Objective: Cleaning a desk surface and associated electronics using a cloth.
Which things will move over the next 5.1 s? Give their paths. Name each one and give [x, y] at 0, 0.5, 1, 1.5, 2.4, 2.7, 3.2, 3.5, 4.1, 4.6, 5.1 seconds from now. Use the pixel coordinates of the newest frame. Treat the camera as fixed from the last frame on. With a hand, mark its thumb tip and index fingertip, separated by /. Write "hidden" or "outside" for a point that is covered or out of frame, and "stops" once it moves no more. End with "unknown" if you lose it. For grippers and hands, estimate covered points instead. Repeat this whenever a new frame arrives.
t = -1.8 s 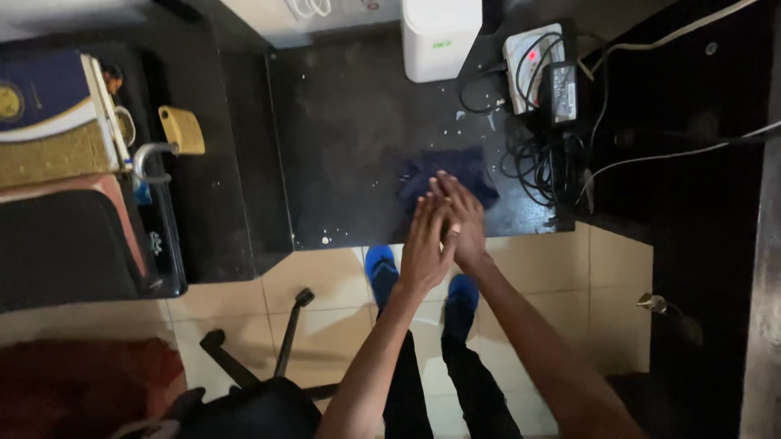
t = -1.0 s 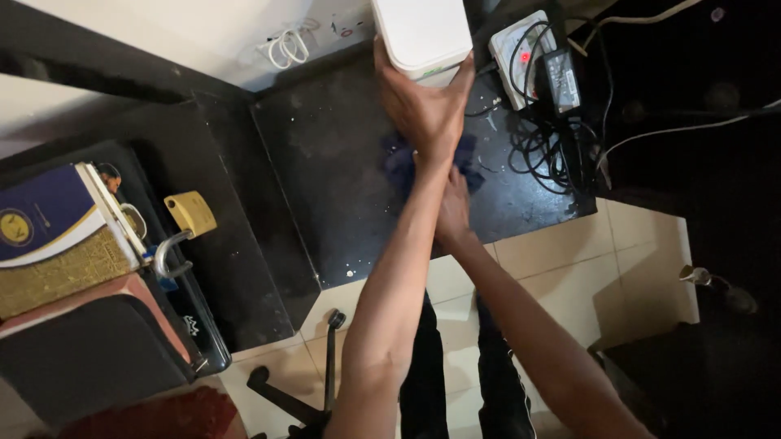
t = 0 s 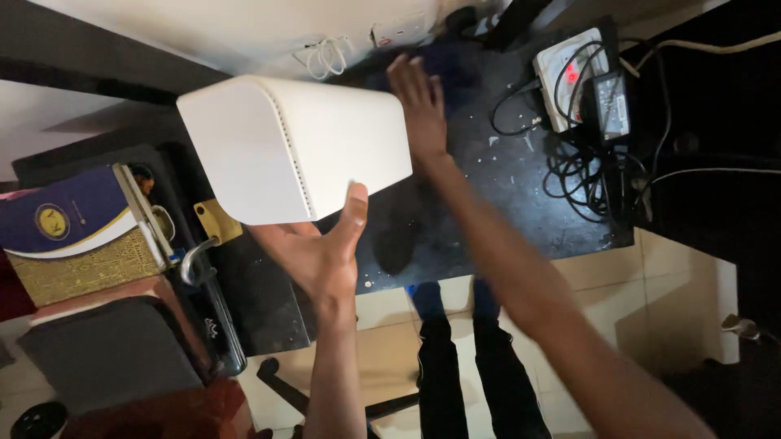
white 5G router: [297, 146] [348, 171] [377, 237] [385, 281] [403, 297] [423, 294] [446, 294] [441, 297] [435, 314] [417, 336] [398, 292]
dark blue cloth: [437, 76] [470, 218] [546, 239] [555, 245] [552, 289] [599, 295] [563, 342] [559, 328] [592, 301] [541, 372] [503, 341]
left hand: [364, 191]/[250, 160] [335, 220]/[278, 169] [307, 263]/[340, 192] [324, 311]/[338, 214] [350, 318]/[363, 239] [351, 312]/[374, 242] [374, 305]/[404, 238] [376, 308]/[407, 242] [381, 329]/[398, 258] [375, 366]/[393, 263] [413, 337]/[378, 260]
right hand: [402, 94]/[418, 55] [469, 216]/[471, 212] [581, 248]/[564, 216] [567, 221]/[550, 225] [569, 255]/[566, 264] [623, 263]/[605, 272] [562, 376]/[577, 359] [557, 355]/[572, 341] [597, 324]/[606, 317] [563, 403]/[577, 379] [480, 379]/[507, 363]

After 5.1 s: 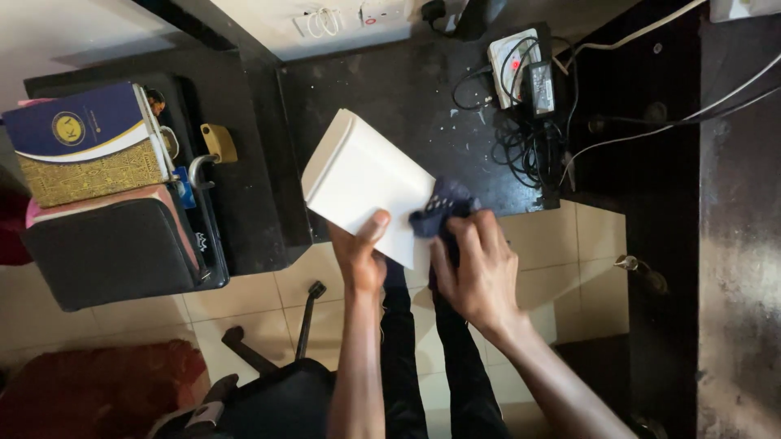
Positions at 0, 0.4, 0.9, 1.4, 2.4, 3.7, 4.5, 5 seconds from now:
white 5G router: [370, 183] [382, 199] [389, 204] [334, 173] [276, 71] [259, 100] stops
dark blue cloth: [444, 213] [420, 136] [429, 141] [430, 199] [480, 171] [446, 168] [427, 179] [427, 179]
black power adapter with cable: [542, 91] [542, 91] [542, 91] [542, 91] [542, 91] [542, 91] [541, 103] [563, 110]
left hand: [380, 218]/[355, 178] [410, 226]/[354, 173] [406, 226]/[361, 174] [363, 190]/[287, 172] [322, 88]/[248, 83] [445, 177]/[438, 163] [528, 107]/[533, 121] [543, 122]/[542, 126]
right hand: [429, 245]/[447, 228] [412, 156]/[432, 143] [413, 163]/[429, 151] [422, 200]/[435, 192] [467, 150]/[478, 151] [438, 182]/[443, 155] [539, 136]/[571, 108] [562, 149]/[581, 123]

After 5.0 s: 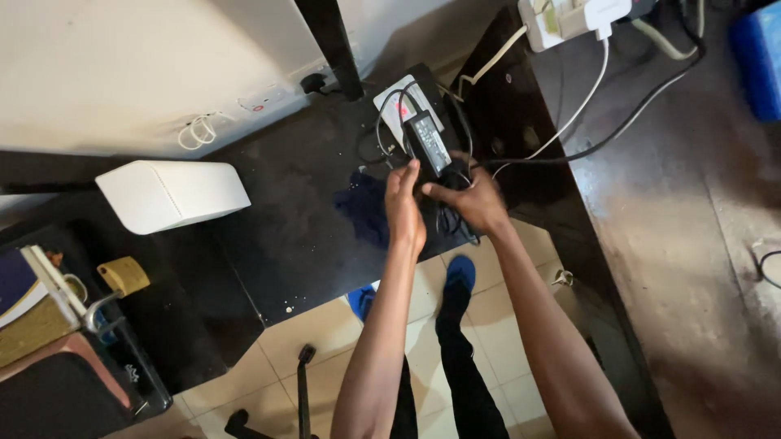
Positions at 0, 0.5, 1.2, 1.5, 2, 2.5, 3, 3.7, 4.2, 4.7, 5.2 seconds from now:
dark blue cloth: [365, 207] [365, 207] [365, 207] [365, 207] [365, 207] [365, 207] [365, 207] [365, 207] [356, 200] [385, 203] [457, 195]
black power adapter with cable: [431, 146] [427, 164] [673, 185] [756, 162] [717, 141] [699, 143] [679, 148] stops
left hand: [410, 165]/[415, 167] [468, 201]/[454, 165] outside/[773, 191] outside outside outside/[696, 157] outside/[748, 200] [521, 322]/[525, 293] [347, 246]/[333, 227] [400, 255]/[374, 227] [454, 248]/[445, 214]
right hand: [427, 188]/[445, 156] [445, 243]/[456, 186] outside outside outside [758, 209]/outside outside [524, 319]/[530, 283] [346, 248]/[338, 217] [376, 243]/[368, 217] [433, 230]/[456, 206]

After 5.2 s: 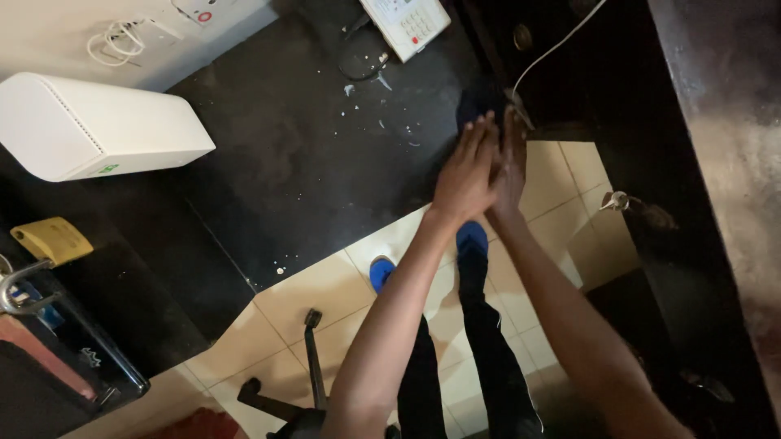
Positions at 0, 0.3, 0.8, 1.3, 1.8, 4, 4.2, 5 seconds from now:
dark blue cloth: [486, 116] [481, 125] [435, 138] [462, 120] [449, 154] [330, 76] [321, 87] [424, 64]
white keypad meter with red light: [408, 18] [408, 18] [408, 18] [408, 18] [408, 18] hidden outside outside
left hand: [504, 168]/[492, 123] [493, 161]/[475, 124] [449, 174]/[423, 152] [480, 136]/[460, 97] [434, 59]/outside unknown
right hand: [475, 148]/[504, 113] [466, 140]/[481, 104] [425, 176]/[413, 140] [446, 125]/[465, 88] [450, 171]/[447, 137] [309, 87]/[312, 44] [311, 95]/[301, 57] [379, 58]/[382, 29]

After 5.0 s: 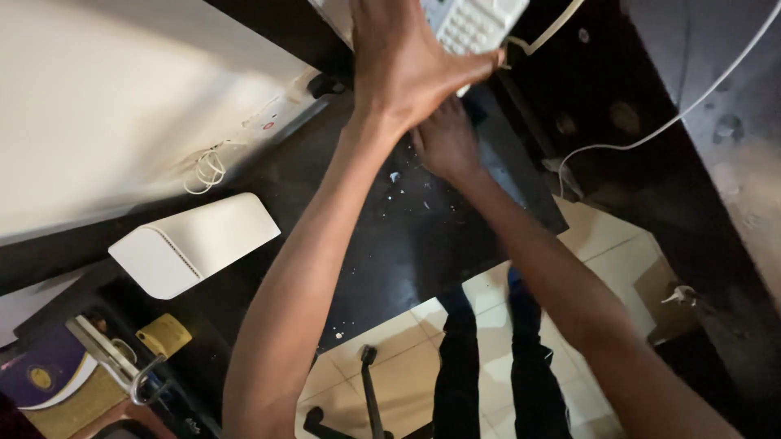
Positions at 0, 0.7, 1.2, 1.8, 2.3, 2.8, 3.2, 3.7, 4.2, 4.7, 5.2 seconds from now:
dark blue cloth: [454, 112] [470, 222] [492, 194] [450, 235] [349, 239] [347, 312] [327, 287] [363, 319] [425, 209] [357, 295] [501, 168]
white keypad meter with red light: [470, 21] [465, 99] [470, 105] stops
left hand: [491, 51]/outside [475, 135]/[448, 55] [427, 232]/[400, 215] [380, 330]/[347, 316] [345, 339]/[320, 320] [368, 363]/[346, 344] [342, 381]/[328, 359] [364, 385]/[356, 363] [375, 380]/[368, 360] [390, 323]/[369, 301] [414, 305]/[405, 279]
right hand: [412, 131]/[414, 105] [463, 250]/[458, 217] [465, 209]/[486, 181] [462, 262]/[443, 238] [342, 261]/[341, 236] [362, 342]/[333, 324] [334, 308]/[313, 290] [385, 340]/[362, 332] [412, 224]/[414, 201] [377, 314]/[355, 297] [504, 188]/[501, 167]

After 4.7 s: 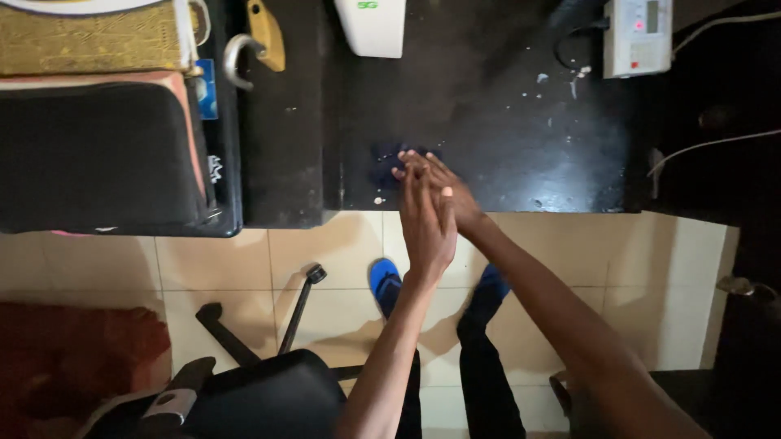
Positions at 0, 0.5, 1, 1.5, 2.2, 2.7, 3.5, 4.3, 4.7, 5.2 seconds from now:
white 5G router: [372, 24] [372, 24] [372, 24] [372, 24] [372, 24] [372, 24] outside outside outside outside
dark blue cloth: [400, 166] [603, 117] [597, 157] [505, 188] [514, 110] [470, 111] [420, 121] [442, 150] [443, 138] [473, 66]
left hand: [446, 192]/[425, 168] [485, 183]/[471, 165] [520, 190]/[503, 173] [506, 181]/[485, 164] [471, 154]/[443, 132] [443, 151]/[428, 135] outside outside outside [479, 89]/[460, 63]
right hand: [409, 196]/[396, 167] [593, 137]/[602, 116] [570, 161]/[596, 147] [502, 211]/[488, 190] [486, 114]/[514, 93] [471, 140]/[469, 112] [425, 155]/[401, 122] [433, 178]/[435, 154] [431, 178]/[433, 137] [458, 86]/[471, 52]

